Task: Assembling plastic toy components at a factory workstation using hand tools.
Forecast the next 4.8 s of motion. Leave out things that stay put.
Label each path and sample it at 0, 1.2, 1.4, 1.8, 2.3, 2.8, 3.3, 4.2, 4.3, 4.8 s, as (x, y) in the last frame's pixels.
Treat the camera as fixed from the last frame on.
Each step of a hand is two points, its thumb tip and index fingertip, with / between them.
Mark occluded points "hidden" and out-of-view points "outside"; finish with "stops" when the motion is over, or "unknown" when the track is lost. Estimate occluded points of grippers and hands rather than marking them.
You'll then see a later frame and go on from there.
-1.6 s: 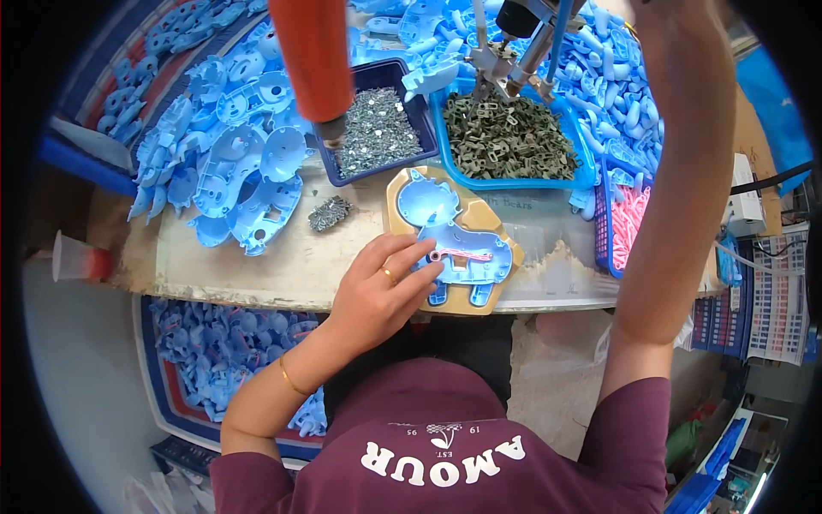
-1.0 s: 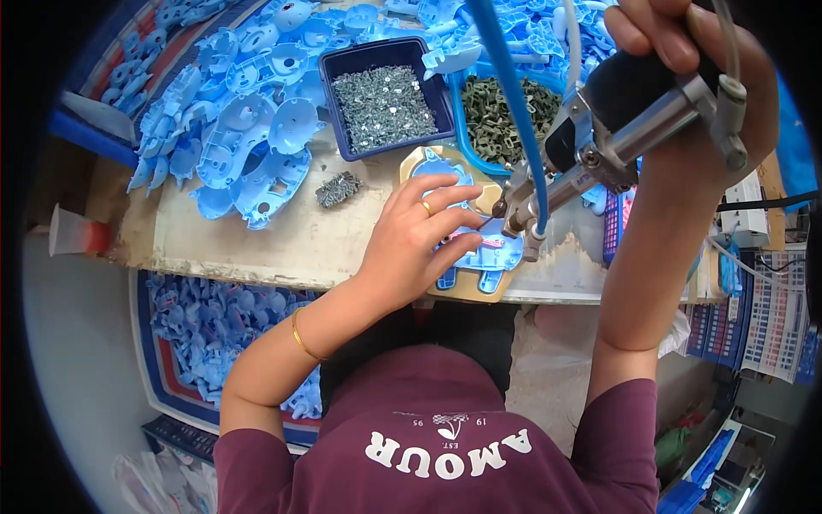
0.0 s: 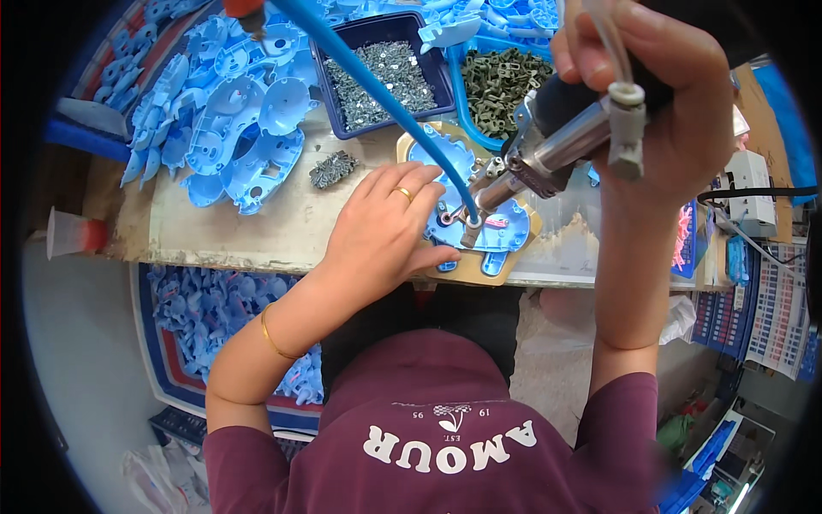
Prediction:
black and silver pneumatic screwdriver: (565, 135) outside stops
blue toy leg piece: hidden hidden hidden (598, 103) (548, 220) (514, 235) (517, 250) stops
blue toy leg piece: hidden hidden hidden hidden hidden hidden (481, 214) (441, 238) stops
left hand: (446, 251)/(438, 193) (255, 368)/(234, 308) (322, 336)/(317, 272) (473, 254)/(499, 207) (466, 231)/(491, 208) (466, 282)/(482, 245) (466, 313)/(481, 298) (453, 300)/(464, 289) (456, 300)/(468, 288) (457, 308)/(469, 297)
right hand: (653, 29)/outside (619, 67)/(620, 61) (607, 83)/(608, 76) (580, 122)/(597, 93) (630, 136)/(628, 125) (642, 115)/(648, 109) (485, 216)/(482, 189) (510, 13)/outside (547, 18)/(535, 3) (573, 210)/(591, 196)

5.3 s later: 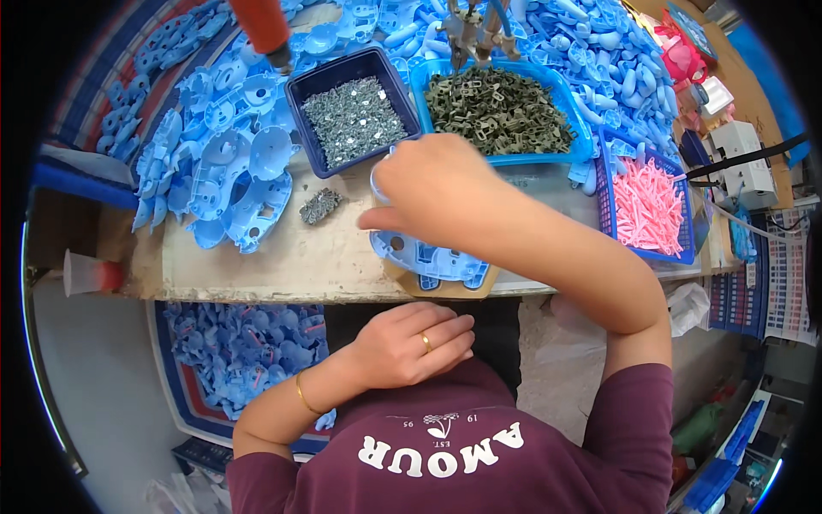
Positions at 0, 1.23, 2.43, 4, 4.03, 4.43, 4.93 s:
blue toy body shell: (430, 251) (453, 230) (456, 228) (444, 233) stops
pink plastic lever: hidden hidden hidden hidden hidden (641, 169) (456, 224)
small olive plastic clip: hidden hidden hidden (400, 197) (398, 198) (410, 203) (442, 204)
left hand: (459, 345)/(467, 332) (446, 266)/(448, 209) (442, 267)/(447, 213) (388, 181)/(396, 177) (388, 182)/(395, 178) (400, 189)/(407, 190) (433, 197)/(439, 202)
right hand: (378, 227)/(409, 202) (487, 270)/(481, 215) (485, 193)/(488, 170) (633, 173)/(633, 172) (638, 169)/(636, 169) (647, 162)/(644, 150) (469, 230)/(457, 195)

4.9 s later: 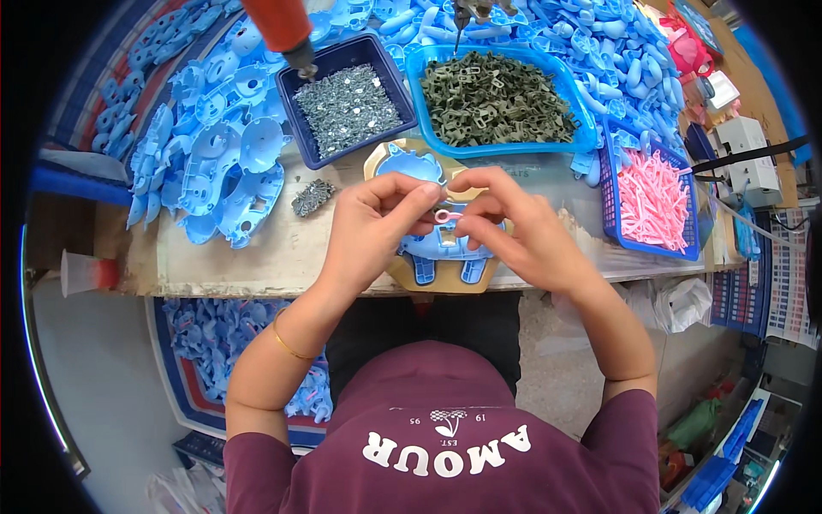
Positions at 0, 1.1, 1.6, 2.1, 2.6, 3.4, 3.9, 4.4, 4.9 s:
orange electric screwdriver: (281, 26) (281, 26) (281, 26) (281, 26) (281, 26) (393, 16) (447, 29) (515, 52) (578, 84)
blue toy body shell: (437, 234) (437, 234) (426, 226) (441, 220) (439, 223) (439, 223) (439, 223) (439, 223) (458, 227)
pink plastic lever: (453, 216) (424, 233) (427, 229) (450, 227) stops
small olive plastic clip: (439, 195) (412, 221) (413, 221) (414, 222) (415, 222) (415, 222) (415, 222) hidden hidden
left hand: (430, 187)/(436, 192) (386, 216)/(391, 201) (415, 266)/(420, 235) (416, 268)/(422, 235) (364, 201)/(368, 185) (341, 132)/(335, 130) (423, 195)/(407, 181) (454, 228)/(441, 213) (476, 245)/(472, 221)
right hand: (467, 223)/(454, 185) (431, 234)/(434, 225) (450, 240)/(439, 226) (476, 234)/(482, 226) (225, 16)/outside (317, 10)/outside (348, 51)/(340, 41) (398, 105)/(383, 63) (472, 151)/(459, 91)

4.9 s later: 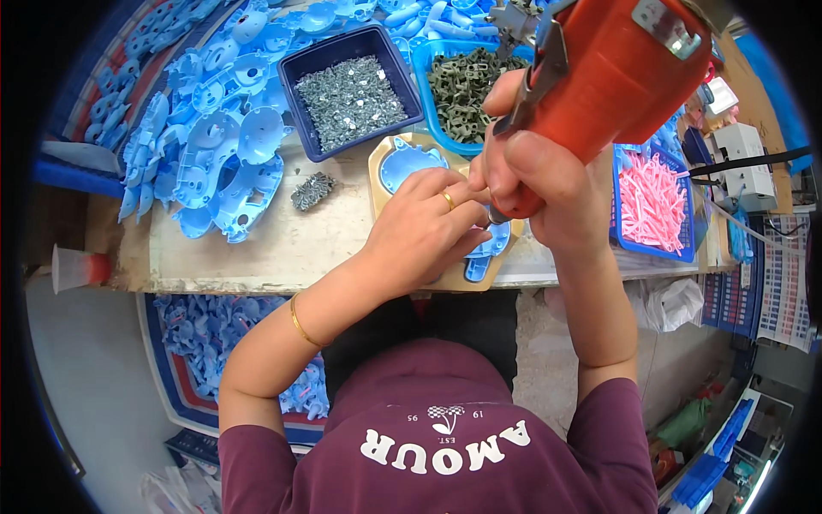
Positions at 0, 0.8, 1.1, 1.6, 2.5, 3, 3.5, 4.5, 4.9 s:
orange electric screwdriver: (597, 90) (581, 112) (565, 104) (278, 14) stops
black and silver pneumatic screwdriver: (516, 23) (516, 23) (516, 23) (510, 6) (511, 116) (598, 23) outside stops
left hand: (481, 243)/(479, 219) (460, 252)/(456, 224) (463, 252)/(456, 224) (428, 263)/(432, 238) (432, 268)/(444, 238) (428, 266)/(433, 253) (235, 375)/(221, 331) (459, 277)/(481, 255) (463, 286)/(480, 262)
right hand: (499, 151)/(484, 89) (492, 152)/(494, 137) (490, 141)/(489, 123) unknown

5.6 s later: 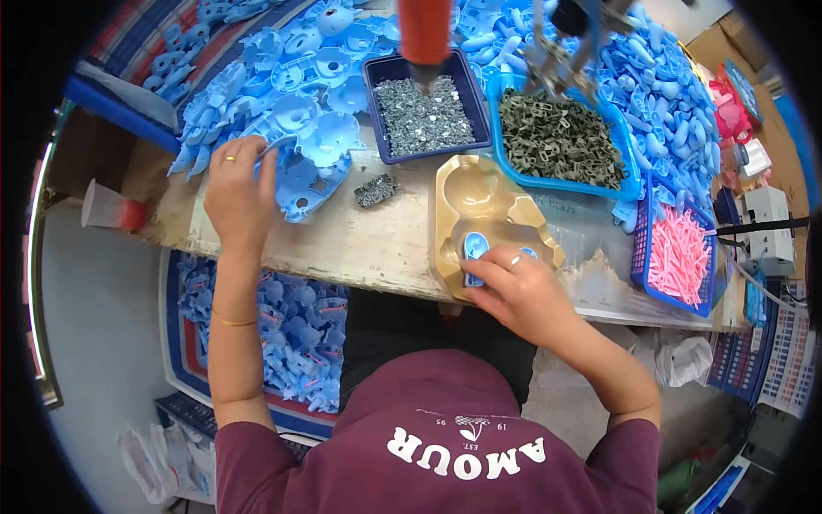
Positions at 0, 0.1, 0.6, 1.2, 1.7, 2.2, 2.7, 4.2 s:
blue toy body shell: (285, 135) (285, 138) (470, 230) (499, 243) (510, 246) (511, 247) (512, 245) (501, 243)
blue toy leg piece: (475, 257) (476, 261) (474, 282) stops
left hand: (269, 155)/(263, 146) (257, 165)/(251, 150) (404, 259)/(412, 210) (465, 273)/(479, 230) (505, 278)/(517, 228) (502, 279)/(519, 228) (500, 278)/(524, 229) (498, 279)/(513, 230)
right hand: (477, 290)/(473, 265) (473, 294)/(469, 267) (498, 294)/(506, 265) (531, 288)/(536, 234) (529, 284)/(539, 230) (531, 284)/(541, 233) (530, 285)/(539, 238) (591, 140)/(593, 131)

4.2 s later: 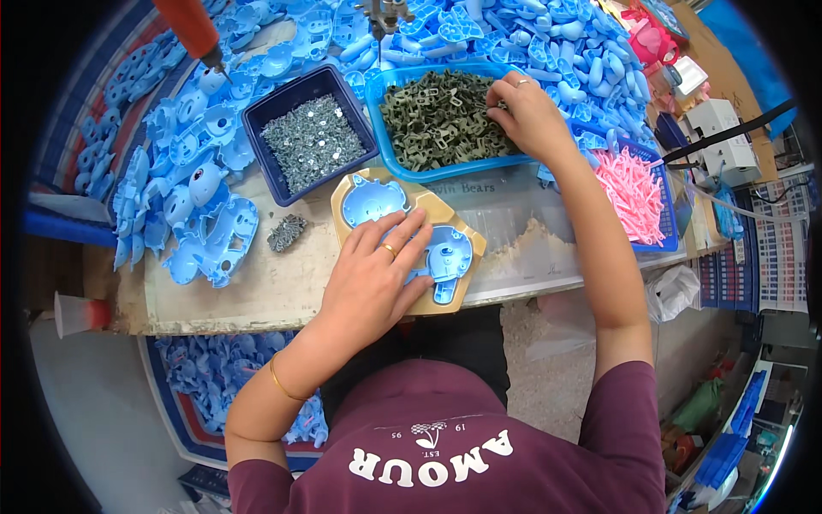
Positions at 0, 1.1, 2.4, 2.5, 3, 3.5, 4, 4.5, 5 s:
orange electric screwdriver: (190, 28) (190, 28) (190, 28) (190, 28) (190, 28) (190, 28) (190, 28) (190, 28) (342, 65)
blue toy body shell: (421, 244) (411, 250) (411, 250) (411, 250) (411, 250) (406, 248) (412, 247) (405, 250) (405, 250)
pink plastic lever: hidden hidden (430, 244) (423, 250) (396, 259) (409, 256) (417, 252) stops
small olive plastic clip: hidden (406, 228) (409, 229) (414, 232) (384, 250) stops
left hand: (425, 282)/(424, 230) (406, 237)/(414, 225) (399, 224)/(409, 226) (401, 227)/(413, 228) (346, 220)/(349, 211) (391, 298)/(390, 267) (392, 298)/(391, 267) (318, 210)/(321, 198) (314, 170)/(304, 169)
right hand: (493, 108)/(492, 98) (605, 201)/(616, 198) (450, 239)/(450, 217) (437, 258)/(428, 232) (402, 264)/(405, 254) (419, 263)/(418, 252) (446, 253)/(452, 249) (159, 109)/(187, 38) (245, 101)/(268, 53)

